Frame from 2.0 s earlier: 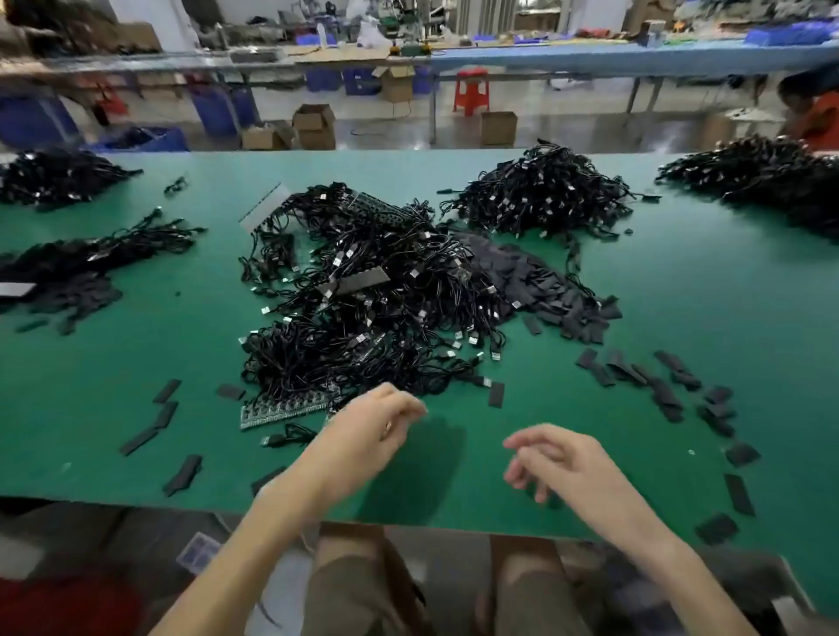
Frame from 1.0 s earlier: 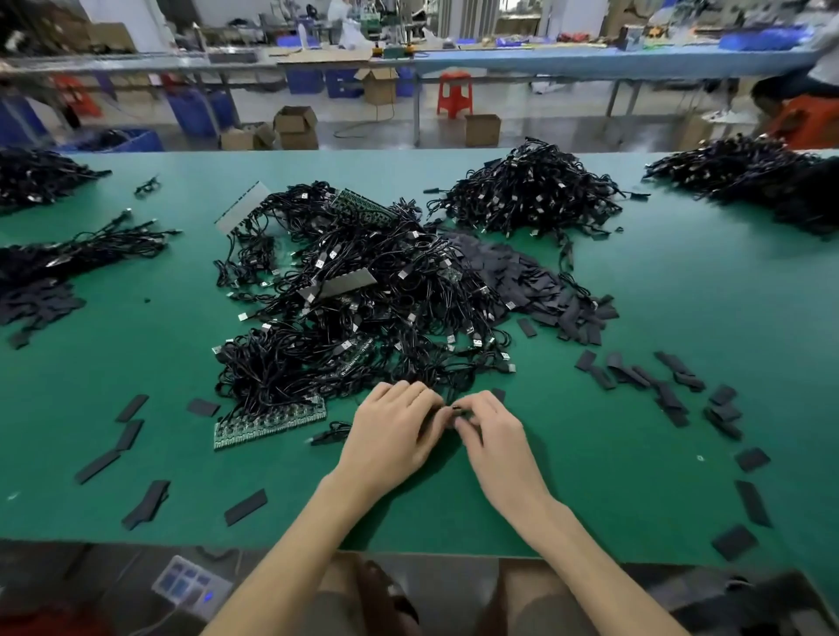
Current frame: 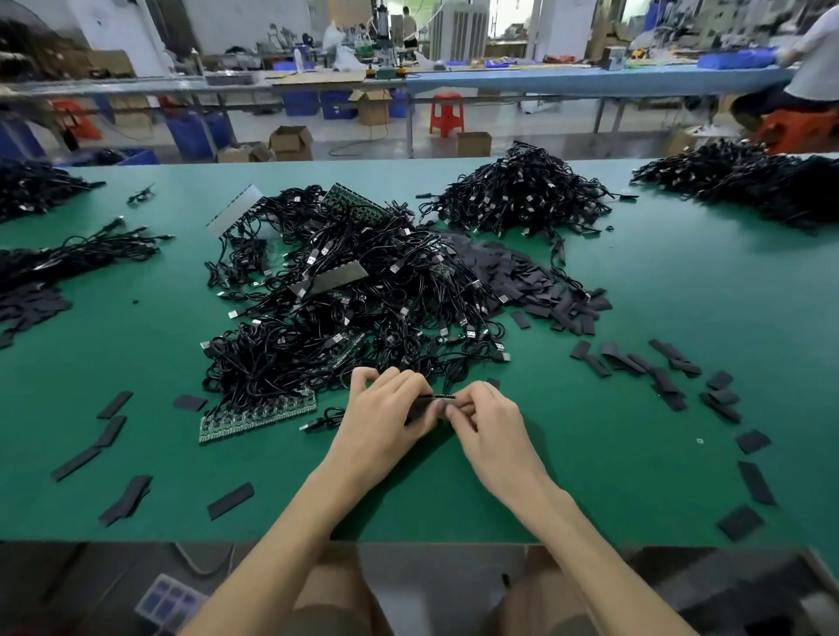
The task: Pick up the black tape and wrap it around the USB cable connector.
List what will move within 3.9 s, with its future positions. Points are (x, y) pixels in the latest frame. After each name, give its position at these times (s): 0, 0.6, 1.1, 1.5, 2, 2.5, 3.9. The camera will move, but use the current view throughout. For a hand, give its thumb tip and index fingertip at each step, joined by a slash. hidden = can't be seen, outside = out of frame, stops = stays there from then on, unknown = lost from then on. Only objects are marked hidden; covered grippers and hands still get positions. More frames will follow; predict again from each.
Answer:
short green circuit board strip: (426, 400) (423, 403) (408, 395) (377, 408) (340, 425) stops
bundled black USB cable: hidden hidden (450, 374) (492, 367) (511, 363) (502, 373) (491, 390)
flat black tape sleeve: (494, 384) (494, 384) (494, 384) (494, 384) (489, 395) (470, 410) (468, 386)
black USB cable joined to circuit strip: (325, 421) (322, 422) (311, 430) (273, 433) (282, 438) stops
left hand: (437, 399)/(422, 402) (435, 400)/(418, 404) (424, 394)/(414, 395) (366, 418)/(372, 403) (497, 407)/(493, 390) (463, 403)/(473, 393) (461, 393)/(475, 379)
right hand: (448, 406)/(451, 411) (446, 404)/(449, 410) (468, 380)/(470, 391) (546, 370)/(539, 367) (545, 369)/(535, 357) (519, 367)/(520, 366) (483, 380)/(485, 382)

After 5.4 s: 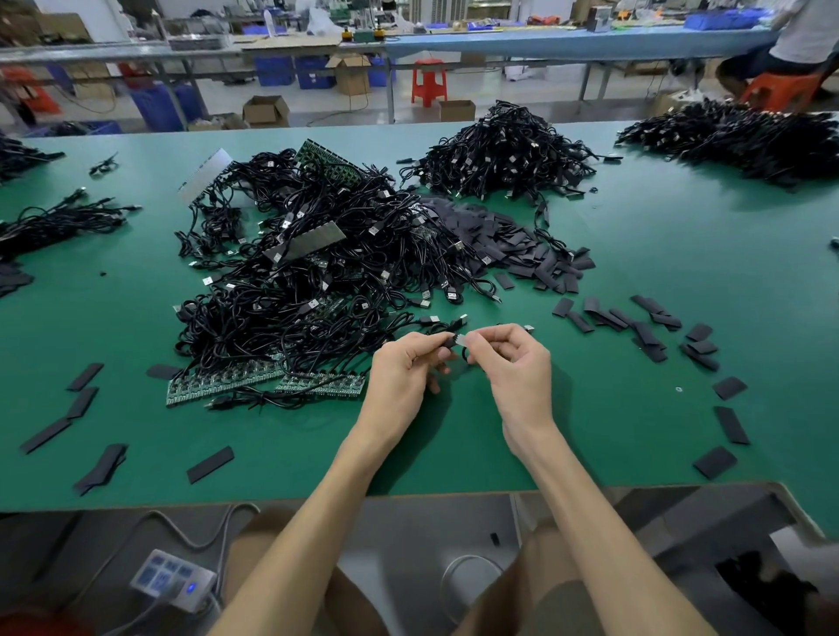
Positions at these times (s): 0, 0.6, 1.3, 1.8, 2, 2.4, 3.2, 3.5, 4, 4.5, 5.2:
bundled black USB cable: (469, 351) (480, 344) (479, 350) (473, 354) (470, 353) (470, 358) (471, 356) (471, 362) (468, 374) stops
flat black tape sleeve: (450, 342) (448, 339) (449, 345) (438, 345) (432, 337) (432, 342) (431, 342) (435, 341) (426, 332) stops
left hand: (436, 352)/(454, 337) (428, 345)/(446, 332) (427, 352)/(449, 330) (433, 339)/(432, 336) (428, 327)/(433, 333) (429, 336)/(432, 324) (426, 333)/(431, 330) (420, 327)/(436, 330) (437, 339)/(442, 331) (444, 344)/(447, 336) (444, 347)/(446, 339)
right hand: (467, 337)/(472, 339) (479, 324)/(457, 328) (463, 339)/(461, 343) (457, 341)/(454, 350) (451, 347)/(447, 345) (447, 354)/(446, 353) (442, 354)/(443, 350) (450, 348)/(446, 351) (454, 343)/(453, 355) (453, 349)/(455, 358) (453, 349)/(450, 354)

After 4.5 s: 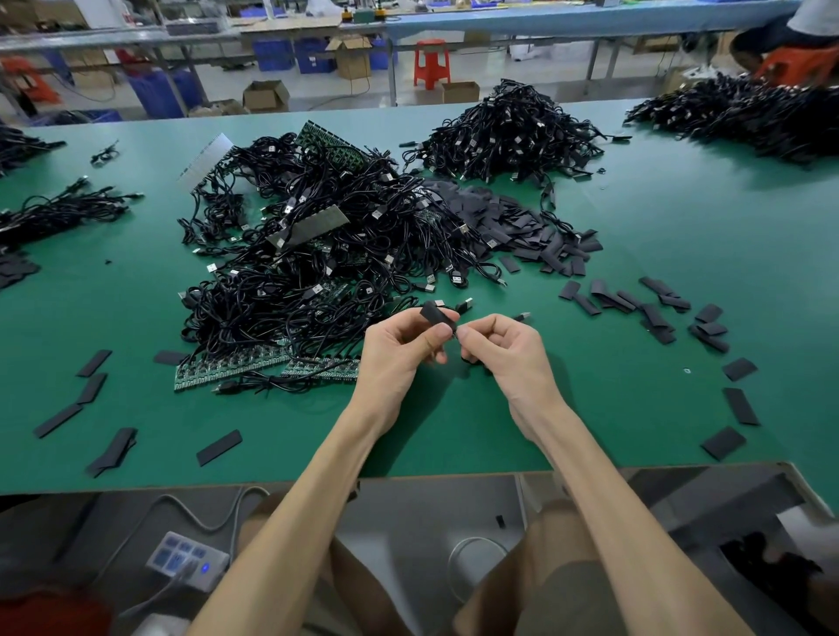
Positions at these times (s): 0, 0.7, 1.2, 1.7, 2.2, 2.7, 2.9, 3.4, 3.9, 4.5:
bundled black USB cable: (475, 357) (473, 358) (475, 361) (475, 361) (471, 358) (473, 361) (472, 361) (475, 344) (471, 336) (511, 285)
flat black tape sleeve: (437, 316) (435, 319) (435, 318) (439, 320) (437, 314) (436, 318) (438, 318) (426, 315) (396, 296) hidden
left hand: (450, 327)/(453, 318) (450, 330)/(452, 322) (451, 329)/(456, 323) (459, 330)/(458, 326) (445, 318)/(449, 307) (444, 321)/(448, 312) (438, 314)/(449, 309) (408, 299)/(435, 307) (403, 294)/(423, 289) (450, 339)/(465, 323)
right hand: (459, 331)/(461, 340) (459, 332)/(457, 337) (460, 330)/(458, 338) (461, 328)/(460, 337) (458, 333)/(458, 331) (456, 334)/(458, 334) (454, 334)/(460, 334) (434, 342)/(447, 323) (472, 309)/(463, 317) (492, 323)/(514, 294)

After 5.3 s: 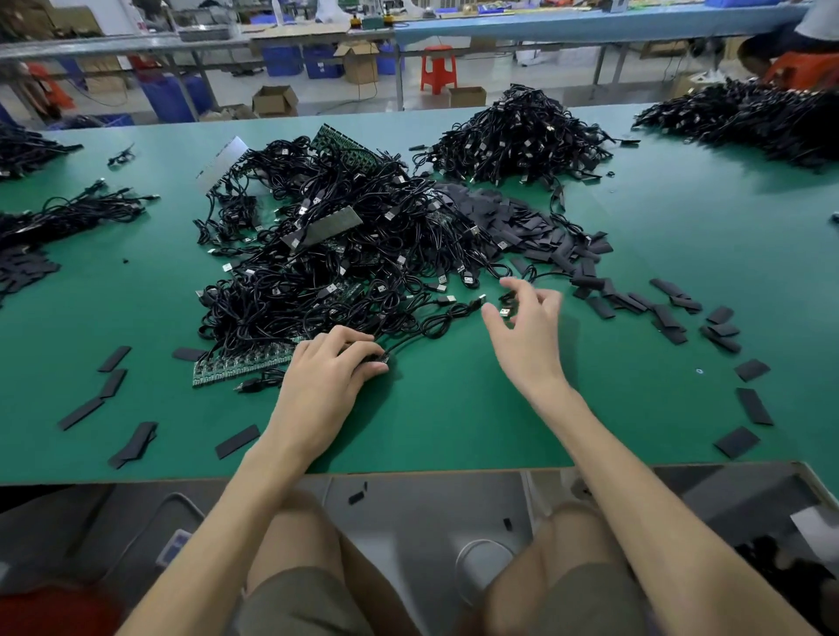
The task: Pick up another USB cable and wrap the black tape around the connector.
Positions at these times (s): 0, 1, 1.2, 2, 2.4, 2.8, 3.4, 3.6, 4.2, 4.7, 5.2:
short green circuit board strip: hidden (389, 349) (415, 353) (408, 355) (409, 355) (410, 353) (407, 353) (396, 347) (361, 358) (333, 366) (333, 366)
bundled black USB cable: (518, 286) (603, 339) (622, 351) stops
bundled black USB cable: (439, 321) (454, 321) (473, 308) (468, 308) (470, 310) (471, 311) (470, 313) (473, 308) (463, 314) (471, 345) (453, 402)
black USB cable joined to circuit strip: (266, 380) (280, 378) (306, 386) (308, 387) (308, 389) (309, 393) (307, 395) (302, 395) (272, 399) stops
left hand: (378, 362)/(375, 355) (376, 348)/(385, 339) (423, 350)/(424, 345) (417, 359)/(413, 355) (415, 356)/(410, 357) (416, 357)/(411, 354) (415, 352)/(411, 353) (403, 344)/(402, 346) (348, 390)/(383, 335) (478, 352)/(482, 311) (469, 317)/(483, 337)
right hand: (486, 301)/(501, 278) (593, 353)/(593, 330) (457, 362)/(457, 334) (431, 357)/(435, 359) (432, 354)/(435, 357) (433, 354)/(436, 355) (425, 359)/(433, 362) (444, 339)/(454, 349) (495, 314)/(492, 313) (497, 311)/(487, 309) (480, 319)/(480, 319)

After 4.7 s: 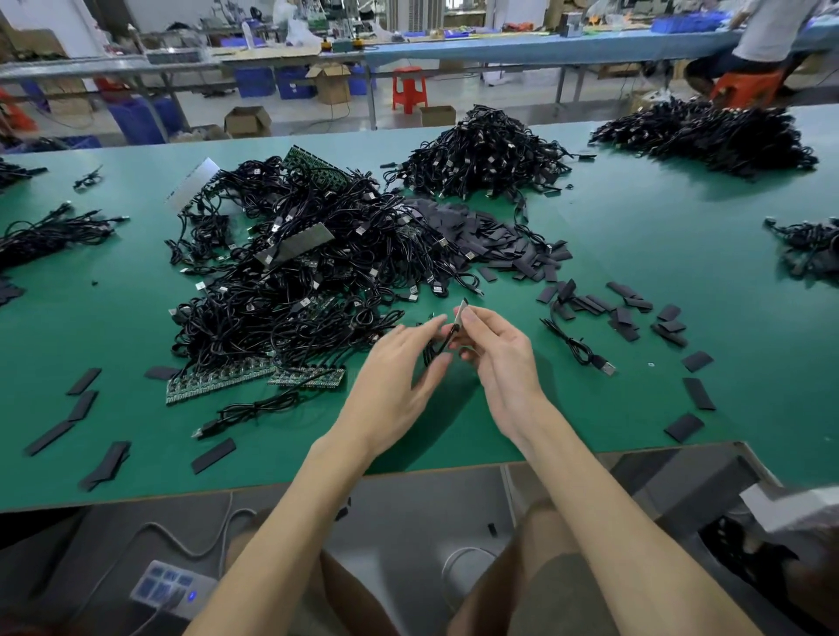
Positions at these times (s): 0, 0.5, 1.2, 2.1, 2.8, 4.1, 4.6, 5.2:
bundled black USB cable: (437, 348) (421, 403) (433, 410) (433, 417) (427, 422) (428, 424) (420, 429) (422, 429)
left hand: (446, 355)/(448, 317) (436, 323)/(450, 341) (420, 327)/(427, 350) (417, 329)/(426, 348) (417, 330)/(427, 348) (419, 330)/(430, 345) (421, 333)/(428, 338) (419, 334)/(430, 344)
right hand: (462, 316)/(453, 315) (447, 324)/(447, 324) (484, 294)/(518, 277) (463, 328)/(465, 322) (455, 338)/(453, 312) (462, 329)/(457, 325) (453, 345)/(450, 326) (455, 342)/(450, 328)

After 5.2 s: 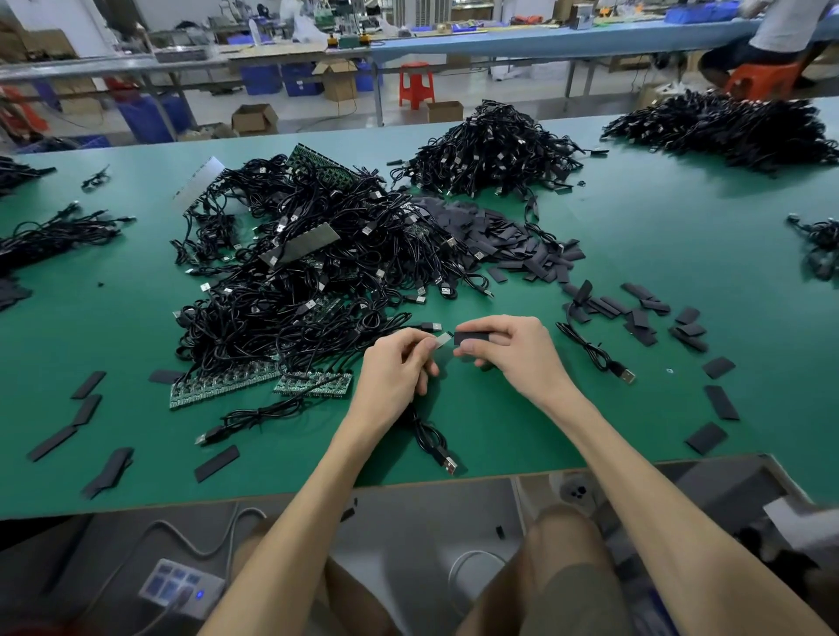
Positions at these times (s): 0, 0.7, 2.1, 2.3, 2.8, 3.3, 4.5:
bundled black USB cable: (430, 438) (431, 437) (398, 437) (395, 437) stops
flat black tape sleeve: (471, 338) (470, 337) (452, 348) stops
left hand: (427, 340)/(439, 349) (430, 339)/(439, 353) (425, 347)/(436, 344) (431, 350)/(439, 346) (438, 357)/(434, 354) (439, 358)/(436, 355) (450, 355)/(444, 353)
right hand: (465, 348)/(459, 333) (466, 342)/(460, 335) (456, 349)/(450, 348) (453, 352)/(448, 348) (450, 359)/(445, 354) (446, 365)/(443, 355) (451, 343)/(452, 360)

